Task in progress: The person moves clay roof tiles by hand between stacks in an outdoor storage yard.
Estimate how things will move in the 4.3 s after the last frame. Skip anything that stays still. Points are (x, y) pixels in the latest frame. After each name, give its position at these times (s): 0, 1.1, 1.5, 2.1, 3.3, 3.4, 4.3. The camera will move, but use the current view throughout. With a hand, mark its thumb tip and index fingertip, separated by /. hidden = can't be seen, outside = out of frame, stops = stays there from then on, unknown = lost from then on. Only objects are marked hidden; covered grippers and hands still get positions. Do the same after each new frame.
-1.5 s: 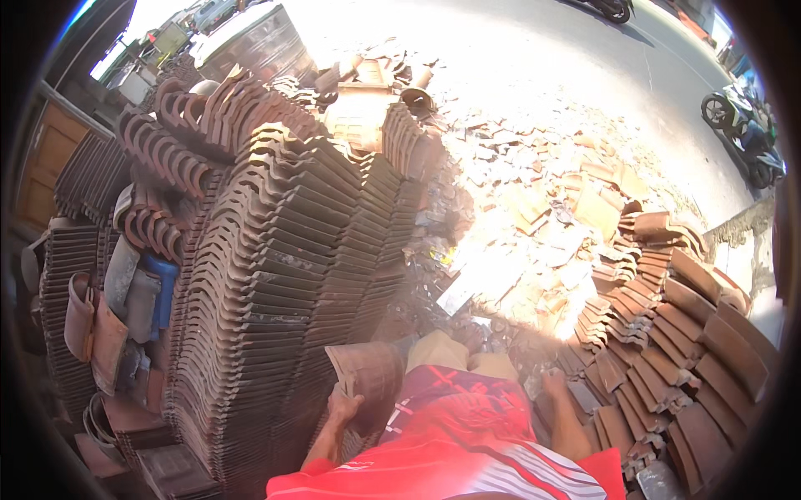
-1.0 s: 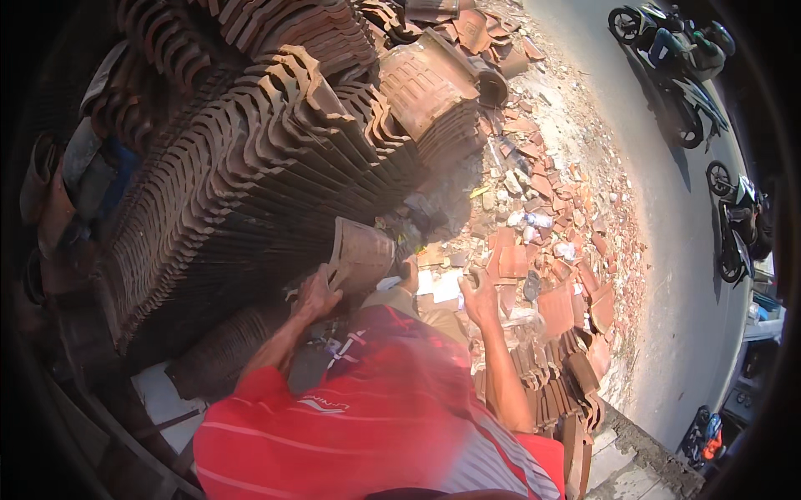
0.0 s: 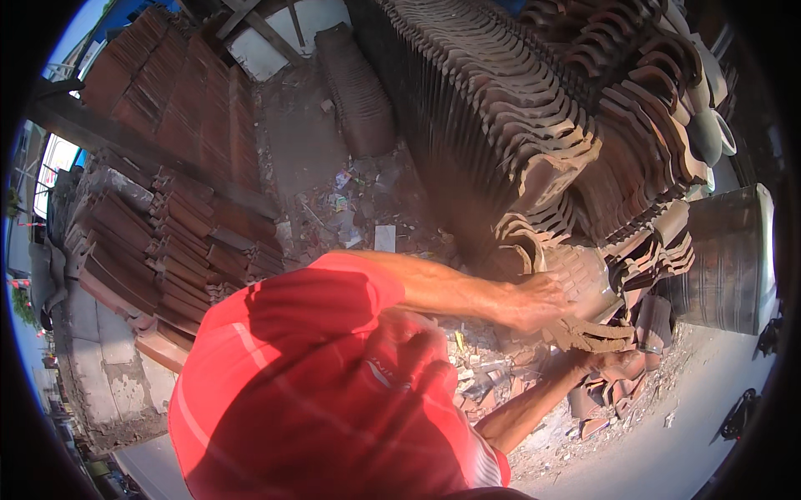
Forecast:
small bunch of brown clay roof tiles: (582, 331) (593, 293) (586, 285) (576, 198) (570, 181) stops
left hand: (540, 317)/(562, 310) (539, 299)/(540, 295) (513, 266)/(531, 278) (514, 241)/(528, 240) (385, 257)/(405, 268) (369, 261)/(388, 271) (322, 270)/(318, 269)
right hand: (623, 348)/(610, 326) (625, 314)/(632, 313) (622, 310)/(625, 309) (618, 187)/(618, 199) (611, 223)/(608, 219) (605, 229)/(604, 227) (454, 229)/(461, 244)

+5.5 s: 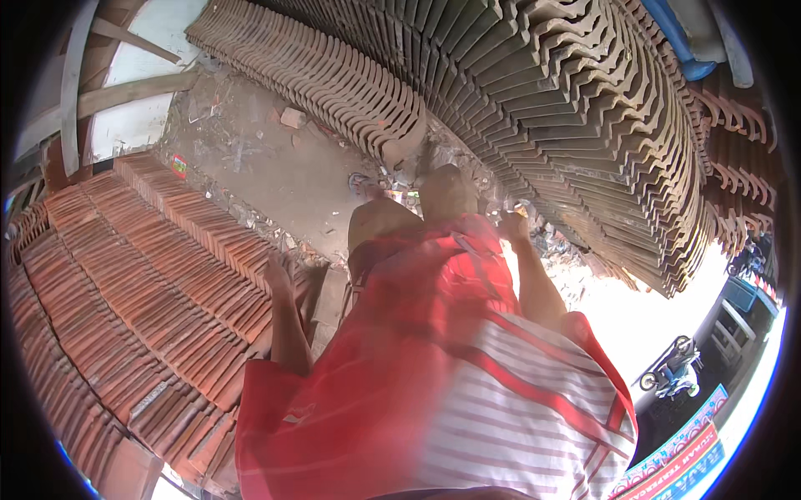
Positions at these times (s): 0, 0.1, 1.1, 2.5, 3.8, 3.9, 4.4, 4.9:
bunch of green-glazed clay roof tiles: (404, 137) (404, 137) (400, 142) (425, 183) (628, 357) (641, 355) (670, 323) (674, 315)
left hand: (275, 258)/(281, 255) (267, 250)/(273, 246) (361, 170)/(373, 174) (366, 173)/(382, 179) (621, 310)/(614, 324) (631, 309)/(627, 323) (646, 293)/(645, 300) (634, 323)/(644, 305)
right hand: (499, 215)/(502, 221) (494, 213)/(496, 215) (405, 91)/(413, 95) (459, 191)/(475, 204) (624, 379)/(621, 379) (639, 374)/(635, 375) (674, 333)/(672, 332) (683, 310)/(683, 306)

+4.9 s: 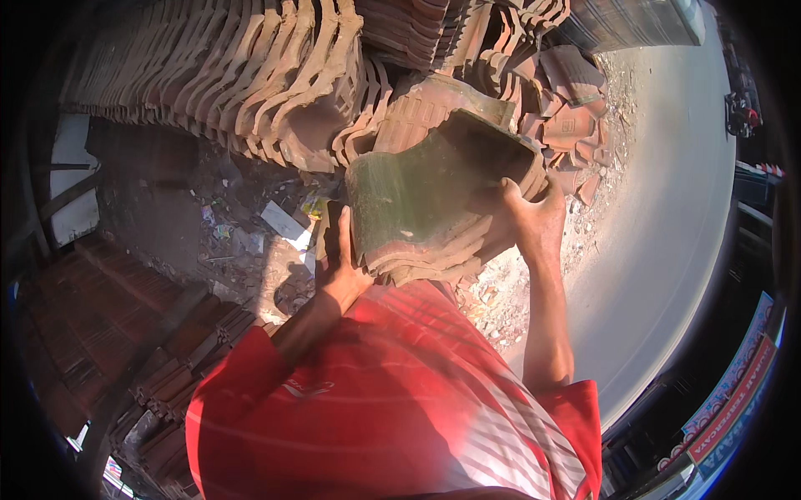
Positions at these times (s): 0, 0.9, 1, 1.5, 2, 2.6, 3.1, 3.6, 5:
bunch of green-glazed clay roof tiles: (438, 200) (366, 98) (374, 90) (372, 89) (362, 94) stops
single reddish clay roof tile: hidden (408, 127) (404, 121) (373, 117) (420, 125) (436, 124) (445, 112) (444, 127) (434, 147)
left hand: (393, 254)/(368, 210) (362, 179)/(362, 164) (353, 175)/(354, 161) (329, 172)/(347, 161) (375, 186)/(387, 180) (501, 218)/(489, 183) (473, 153)/(472, 154) (457, 175)/(471, 176) (390, 183)/(401, 187)
right hand: (509, 180)/(528, 175) (388, 23)/(423, 29) (396, 16)/(420, 32) (403, 35)/(401, 41) (455, 104)/(457, 95) (504, 131)/(512, 114) (471, 186)/(473, 151) (507, 181)/(500, 180) (486, 174)/(505, 167)

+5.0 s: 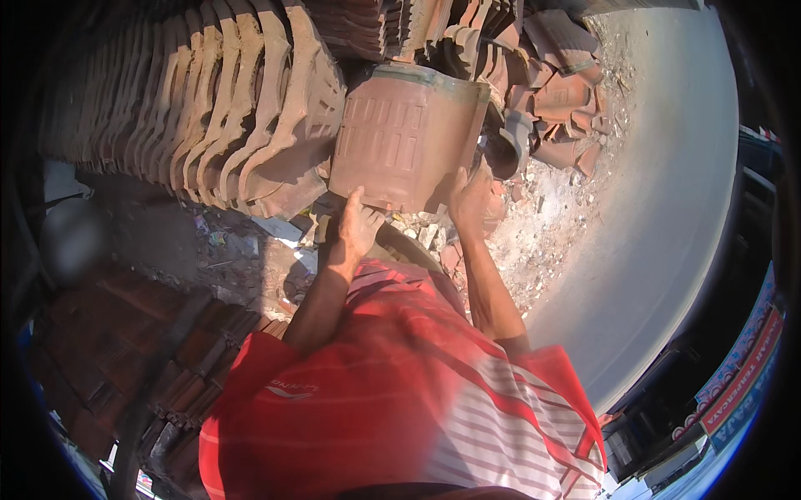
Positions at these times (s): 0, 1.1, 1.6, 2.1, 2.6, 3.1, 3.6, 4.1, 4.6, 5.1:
single reddish clay roof tile: (407, 140) (416, 145) (419, 134) (452, 132) hidden hidden hidden hidden hidden hidden
left hand: (357, 187)/(372, 188) (372, 185)/(366, 189) (382, 183)/(379, 189) (265, 312)/(271, 310) (155, 301)/(154, 293) (30, 288)/(28, 280) (25, 290)/(24, 284) (105, 245)/(105, 239) (152, 198)/(143, 190) (150, 196)/(137, 187)
right hand: (461, 169)/(483, 158) (480, 123)/(486, 131) (490, 120)/(483, 134) (432, 250)/(439, 257) (344, 191)/(347, 184) (197, 178)/(201, 173) (188, 187)/(192, 181) (214, 254)/(220, 250) (202, 292)/(213, 294) (204, 282)/(210, 283)

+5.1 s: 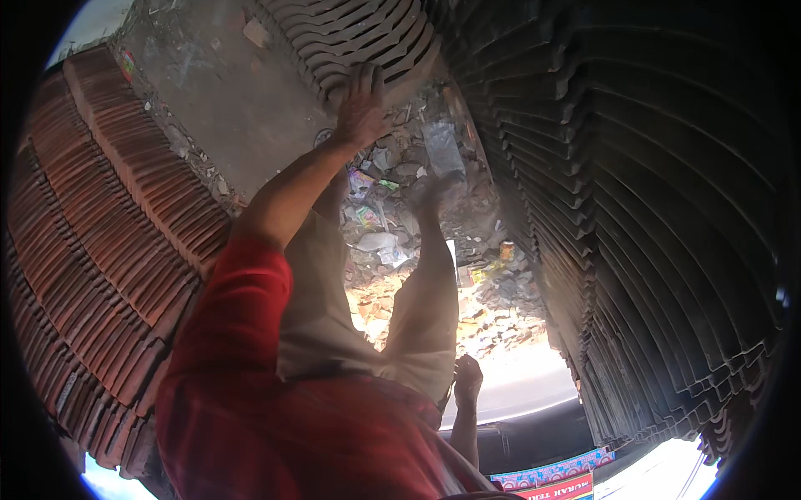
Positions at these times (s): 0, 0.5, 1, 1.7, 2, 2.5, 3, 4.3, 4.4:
bunch of reddish clay roof tiles: (386, 72) (385, 71) (393, 77) (402, 95) (395, 131) (315, 225) (352, 355) (560, 453) (563, 452)
left hand: (389, 113)/(376, 67) (400, 92)/(376, 52) (398, 107)/(386, 72) (385, 133)/(382, 95) (373, 186)/(357, 131) (258, 322)/(226, 247) (215, 446)/(228, 343) (581, 432)/(572, 415) (580, 431)/(572, 413)
right hand: (462, 360)/(461, 357) (468, 358)/(467, 354) (471, 353)/(469, 348) (479, 337)/(475, 332) (465, 225)/(450, 215) (410, 227)/(373, 199) (462, 390)/(435, 345) (547, 462)/(539, 446) (551, 461)/(543, 446)

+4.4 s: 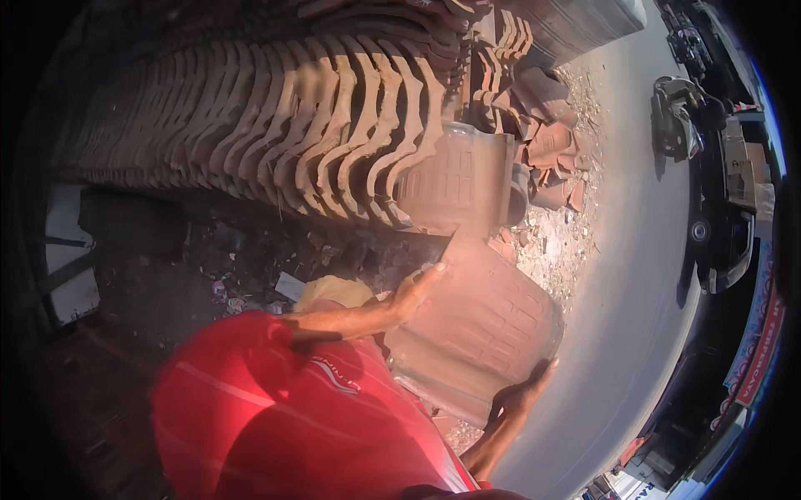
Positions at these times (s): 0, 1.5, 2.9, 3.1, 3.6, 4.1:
bunch of reddish clay roof tiles: (476, 325) (501, 193) (406, 271) (406, 271) hidden hidden
left hand: (442, 269)/(445, 270) (453, 239)/(447, 259) (296, 358)/(294, 356) (278, 364)/(279, 362) (171, 322)/(175, 325) (157, 235)/(146, 227)
right hand: (556, 362)/(545, 355) (537, 124)/(537, 116) (363, 257)/(376, 253) (338, 256)/(356, 256) (218, 209)/(229, 207) (283, 349)/(282, 355)

